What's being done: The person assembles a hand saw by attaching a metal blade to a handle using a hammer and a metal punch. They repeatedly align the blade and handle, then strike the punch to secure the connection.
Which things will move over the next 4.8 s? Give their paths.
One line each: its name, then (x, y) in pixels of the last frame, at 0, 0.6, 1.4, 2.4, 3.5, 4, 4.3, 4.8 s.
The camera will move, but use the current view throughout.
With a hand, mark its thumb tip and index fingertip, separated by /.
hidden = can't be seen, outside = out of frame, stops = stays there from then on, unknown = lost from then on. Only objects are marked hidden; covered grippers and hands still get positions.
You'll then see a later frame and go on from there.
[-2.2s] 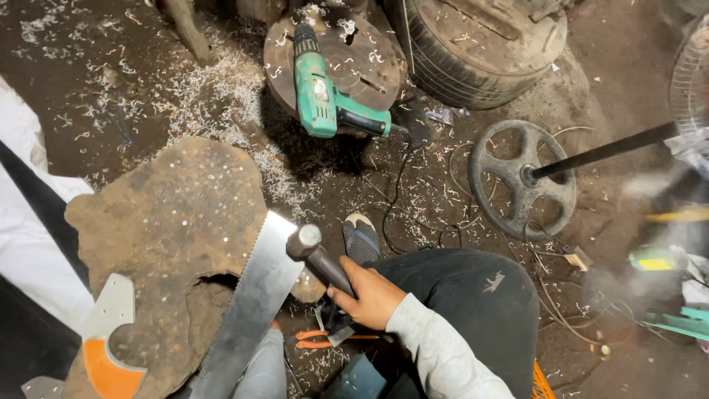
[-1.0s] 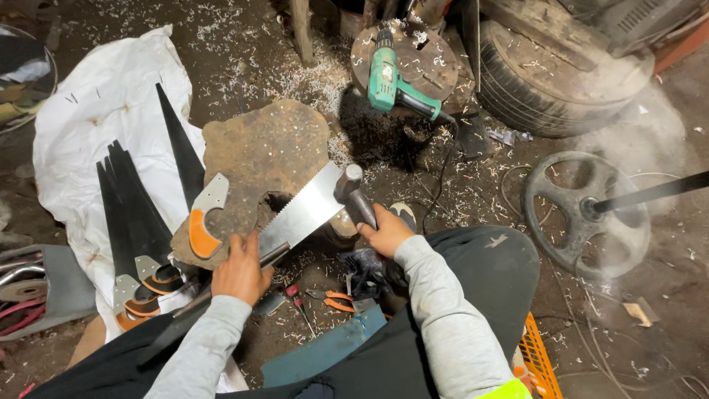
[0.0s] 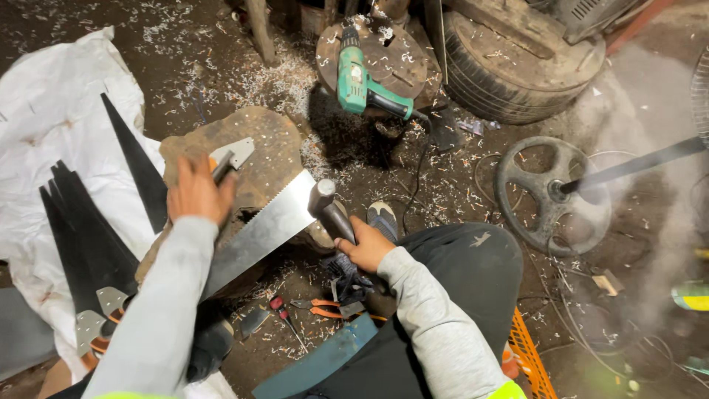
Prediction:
small sledge hammer with dark handle: (333, 216) (384, 203) (391, 214) (382, 221) (364, 191) (365, 211) (447, 195) (337, 213)
shiny steel saw blade: (255, 242) (251, 230) (221, 244) stops
dark metal punch: (220, 170) (248, 246) (273, 167) (287, 183) (328, 196) (330, 213) (319, 186) (308, 176)
left hand: (234, 180)/(207, 159) (258, 260)/(244, 205) (286, 177)/(281, 199) (293, 156)/(299, 193) (345, 184)/(346, 188) (342, 186)/(346, 185) (334, 172)/(327, 196) (324, 158)/(320, 181)
right hand: (337, 242)/(345, 229) (378, 231)/(381, 230) (382, 242)/(382, 241) (375, 249)/(376, 247) (368, 227)/(385, 218) (370, 225)/(391, 220) (435, 243)/(440, 250) (335, 233)/(351, 229)

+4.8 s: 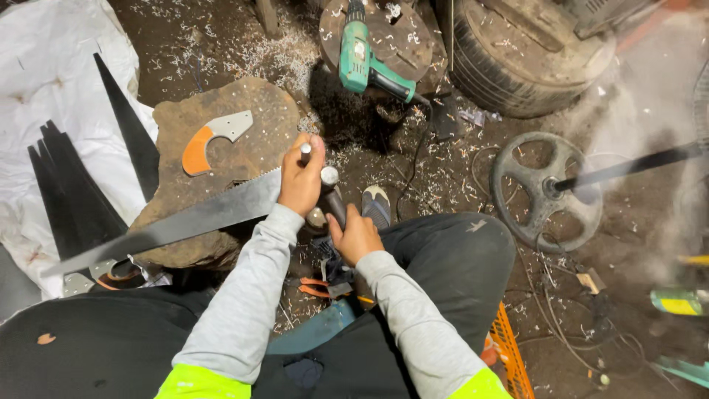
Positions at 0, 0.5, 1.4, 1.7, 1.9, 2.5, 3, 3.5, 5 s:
small sledge hammer with dark handle: (333, 197) (337, 202) (355, 194) (334, 194) (338, 191) (357, 181) (294, 193) hidden (299, 199)
shiny steel saw blade: (211, 214) (211, 214) (259, 228) (250, 226) (249, 232) (219, 204) (217, 212) (261, 203) (568, 56)
orange and grey saw handle: (211, 134) (211, 134) (211, 134) (211, 134) (211, 134) (211, 134) (211, 134) (211, 134) (199, 118)
dark metal punch: (305, 157) (259, 148) (261, 207) (262, 203) (263, 209) (202, 187) hidden hidden (241, 331)
left hand: (321, 140)/(317, 163) (261, 112)/(273, 135) (282, 215)/(265, 211) (284, 212)/(264, 213) (284, 211)/(266, 209) (232, 187)/(217, 185) (268, 206)/(286, 229) (299, 203)/(321, 212) (206, 136)/(188, 112)
right hand: (330, 217)/(347, 214) (337, 222)/(353, 220) (351, 216)/(366, 210) (333, 212)/(350, 206) (334, 209)/(348, 204) (352, 200)/(368, 201) (296, 219)/(291, 199) (295, 217)/(308, 211) (668, 11)/(654, 46)

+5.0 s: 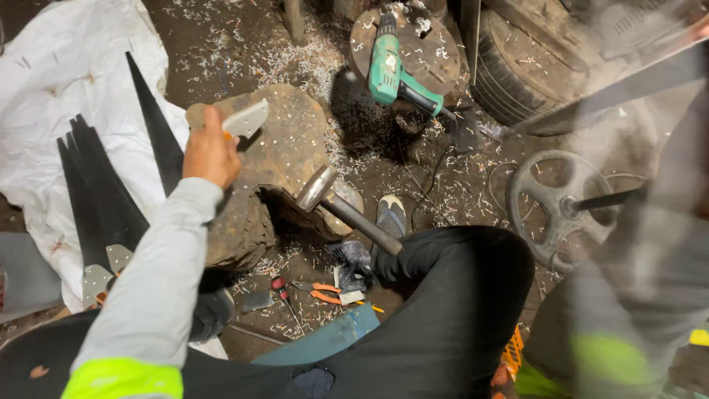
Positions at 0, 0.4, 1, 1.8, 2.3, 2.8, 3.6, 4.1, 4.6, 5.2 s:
shiny steel saw blade: (620, 94) (370, 226) (382, 239) (402, 275) (405, 292) (401, 301) (407, 296) (401, 293) (381, 298) (381, 296)
orange and grey saw handle: (236, 126) (209, 238) (207, 254) (246, 336) (256, 348) (260, 355) (259, 363) (244, 378) (236, 367) (237, 362)
left hand: (235, 142)/(220, 119) (230, 217)/(229, 181) (251, 233)/(246, 191) (278, 310)/(288, 263) (284, 328)/(297, 283) (284, 340)/(293, 297) (287, 340)/(296, 290) (270, 344)/(286, 289) (253, 347)/(269, 297) (256, 343)/(270, 294)
right hand: outside/(692, 85) (325, 214)/(370, 207) (332, 230)/(374, 220) (349, 269)/(400, 258) (331, 298)/(382, 284) (329, 312)/(376, 295) (336, 298)/(384, 289) (325, 303)/(367, 287) (300, 312)/(339, 297) (301, 306)/(345, 295)

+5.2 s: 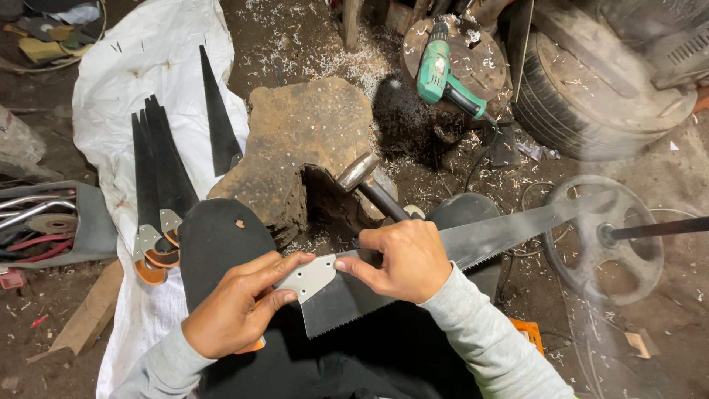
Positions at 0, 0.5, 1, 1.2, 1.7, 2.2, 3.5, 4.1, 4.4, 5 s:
shiny steel saw blade: (415, 266) (421, 260) (425, 255) (427, 245) (427, 242) (428, 235) (562, 161) (541, 219) (552, 218) (548, 223)
orange and grey saw handle: (285, 288) (293, 292) (294, 292) (294, 291) (297, 289) (296, 293) (350, 144) (383, 220) (378, 218) (364, 223)
left hand: (292, 294)/(310, 251) (305, 299)/(320, 255) (307, 297)/(321, 248) (312, 301)/(323, 247) (309, 302)/(323, 248) (309, 304)/(320, 255) (338, 173)/(374, 100) (360, 232)/(415, 165) (358, 234)/(406, 167) (354, 241)/(391, 177)
right hand: (338, 263)/(380, 262) (347, 264)/(384, 259) (350, 257)/(382, 246) (354, 256)/(383, 241) (355, 253)/(390, 242) (359, 254)/(384, 244) (459, 136)/(509, 127) (457, 201)/(504, 201) (460, 202)/(506, 202) (451, 209)/(511, 208)

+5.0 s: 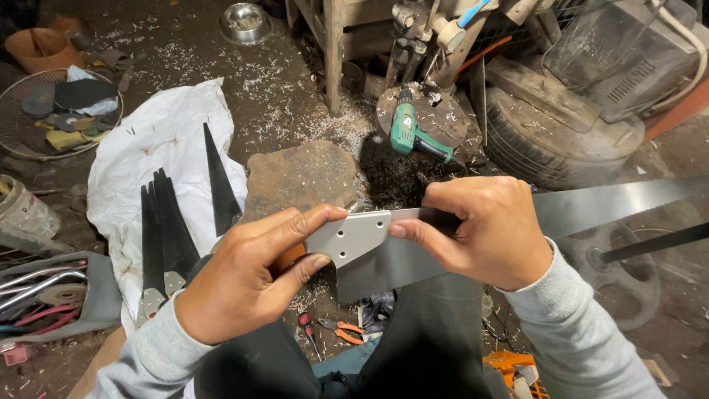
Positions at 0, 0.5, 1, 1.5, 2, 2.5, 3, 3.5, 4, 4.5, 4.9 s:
shiny steel saw blade: (471, 233) (456, 240) (436, 243) (428, 241) (444, 231) (396, 125) (250, 203) (115, 231) (105, 205) (247, 213) (124, 193)
orange and grey saw handle: (316, 244) (308, 269) (304, 275) (305, 272) (221, 216) (234, 228) (222, 236) stops
left hand: (319, 265)/(341, 209) (314, 287)/(336, 231) (315, 290)/(334, 237) (321, 286)/(337, 233) (238, 221)/(227, 193) (249, 236)/(230, 210) (301, 238)/(267, 199) (181, 249)/(152, 227) (215, 266)/(189, 246) (285, 286)/(241, 254) (198, 261)/(159, 236)
right hand: (395, 231)/(444, 225) (383, 249)/(428, 239) (379, 252)/(434, 250) (381, 251)/(429, 244) (401, 223)/(434, 222) (437, 108)/(448, 128) (291, 209)/(288, 214) (310, 331)/(318, 327) (291, 379)/(300, 371) (277, 367)/(288, 361) (284, 336)/(295, 327)

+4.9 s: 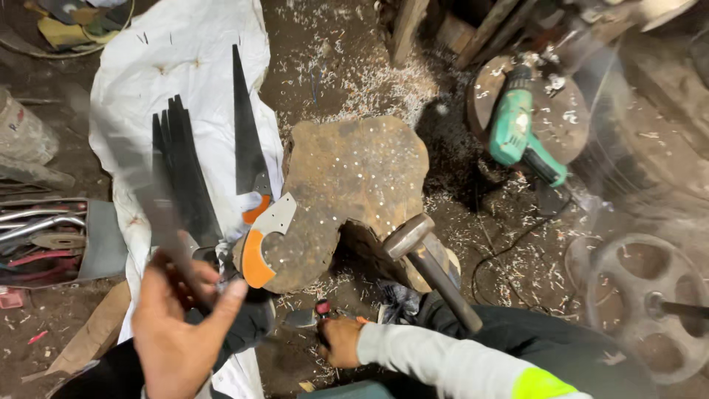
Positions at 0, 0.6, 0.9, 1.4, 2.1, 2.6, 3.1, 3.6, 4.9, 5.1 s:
small sledge hammer with dark handle: (428, 265) (428, 265) (428, 265) (459, 267) (418, 308) (431, 344) (569, 333) (550, 329) (535, 325) (531, 323)
shiny steel saw blade: (155, 211) (234, 250) (350, 262) (333, 237) (363, 272) (363, 272) (320, 239) (322, 250) (348, 266) (348, 266)
orange and grey saw handle: (261, 234) (364, 172) (378, 161) stops
dark metal punch: hidden (328, 201) (456, 174) (437, 235) (409, 325) (358, 275) (357, 261) (370, 269) outside outside
left hand: (240, 287)/(192, 245) (292, 303)/(212, 239) (324, 276)/(325, 209) (305, 258)/(319, 202) (420, 324)/(406, 305) (377, 272)/(361, 271) (376, 272)/(374, 210) (400, 261)/(385, 226) outside outside
right hand: (313, 344)/(323, 331) (337, 204)/(350, 179) (433, 200)/(445, 187) (440, 287)/(463, 271) (396, 341)/(420, 317) (415, 376)/(412, 338) (504, 319)/(506, 318) (491, 316)/(491, 314) (481, 312)/(480, 312) (479, 313)/(477, 312)

